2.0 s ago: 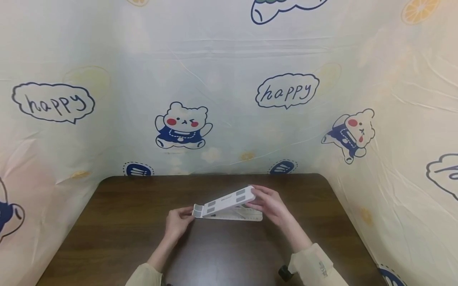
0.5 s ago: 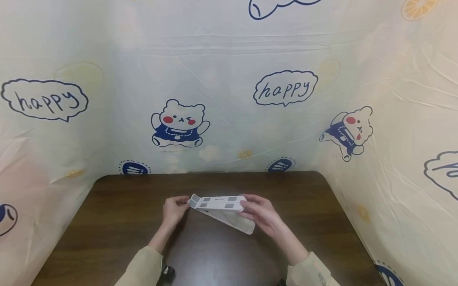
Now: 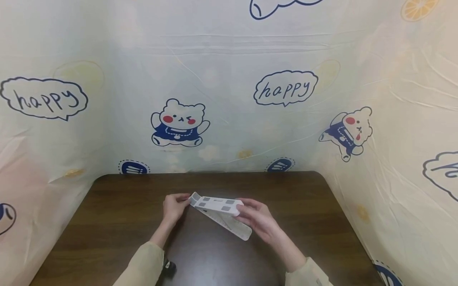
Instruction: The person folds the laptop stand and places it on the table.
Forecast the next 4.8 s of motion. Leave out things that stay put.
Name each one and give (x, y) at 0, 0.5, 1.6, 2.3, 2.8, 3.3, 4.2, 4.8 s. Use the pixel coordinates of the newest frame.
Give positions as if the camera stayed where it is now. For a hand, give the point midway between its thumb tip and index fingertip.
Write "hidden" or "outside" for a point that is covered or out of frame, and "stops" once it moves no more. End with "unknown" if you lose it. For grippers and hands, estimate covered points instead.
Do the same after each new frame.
left hand: (183, 198) (181, 196) (194, 217) (198, 223) (198, 223) (198, 222) (201, 222) (203, 224)
right hand: (232, 203) (231, 205) (243, 231) (240, 236) (239, 239) (237, 245) (234, 251) (233, 253)

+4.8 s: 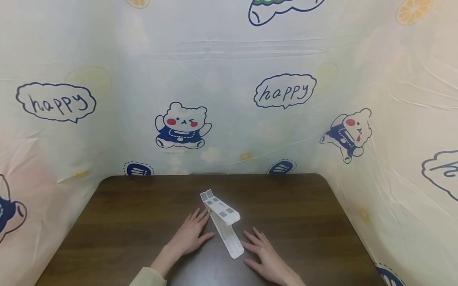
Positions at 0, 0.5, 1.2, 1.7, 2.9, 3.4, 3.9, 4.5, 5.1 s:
left hand: (205, 225) (206, 225) (207, 226) (207, 226) (210, 221) (211, 220) (211, 218) (215, 214) (221, 215)
right hand: (234, 253) (234, 252) (233, 255) (231, 256) (228, 253) (227, 250) (230, 236) (228, 216) (223, 215)

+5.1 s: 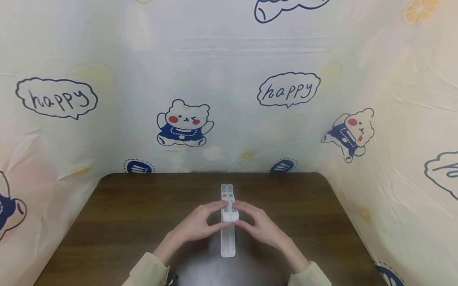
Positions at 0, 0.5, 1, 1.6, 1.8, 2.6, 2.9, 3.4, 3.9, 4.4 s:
left hand: (223, 213) (222, 208) (223, 203) (223, 195) (224, 192) (222, 185) (221, 182) (222, 176) stops
right hand: (225, 214) (225, 209) (226, 204) (226, 196) (226, 193) (226, 185) (226, 183) (226, 176) stops

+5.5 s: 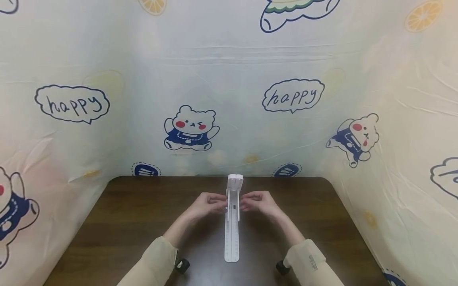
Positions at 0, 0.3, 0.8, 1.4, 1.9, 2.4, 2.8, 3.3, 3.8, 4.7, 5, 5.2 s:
left hand: (220, 201) (220, 202) (222, 205) (222, 205) (221, 203) (219, 200) (221, 200) (221, 201) (220, 203) (215, 182) (219, 181) (219, 182)
right hand: (236, 200) (234, 202) (232, 205) (231, 207) (230, 205) (231, 199) (232, 197) (232, 198) (231, 197) (240, 185) (236, 181) (234, 180)

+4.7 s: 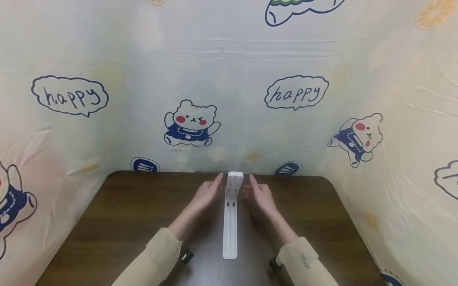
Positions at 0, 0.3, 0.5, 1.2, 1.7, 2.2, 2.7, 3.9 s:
left hand: (215, 179) (218, 179) (219, 179) (222, 179) (223, 181) (224, 185) (225, 190) (224, 197)
right hand: (240, 183) (236, 179) (235, 178) (232, 179) (231, 180) (231, 185) (231, 191) (231, 199)

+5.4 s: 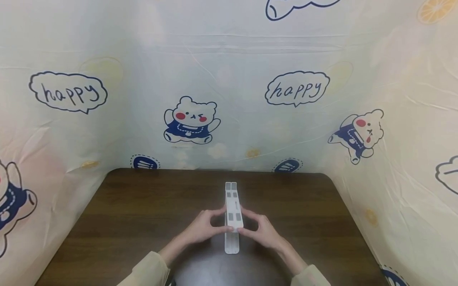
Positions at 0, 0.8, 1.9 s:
left hand: (224, 218) (221, 226) (221, 228)
right hand: (231, 219) (229, 228) (229, 230)

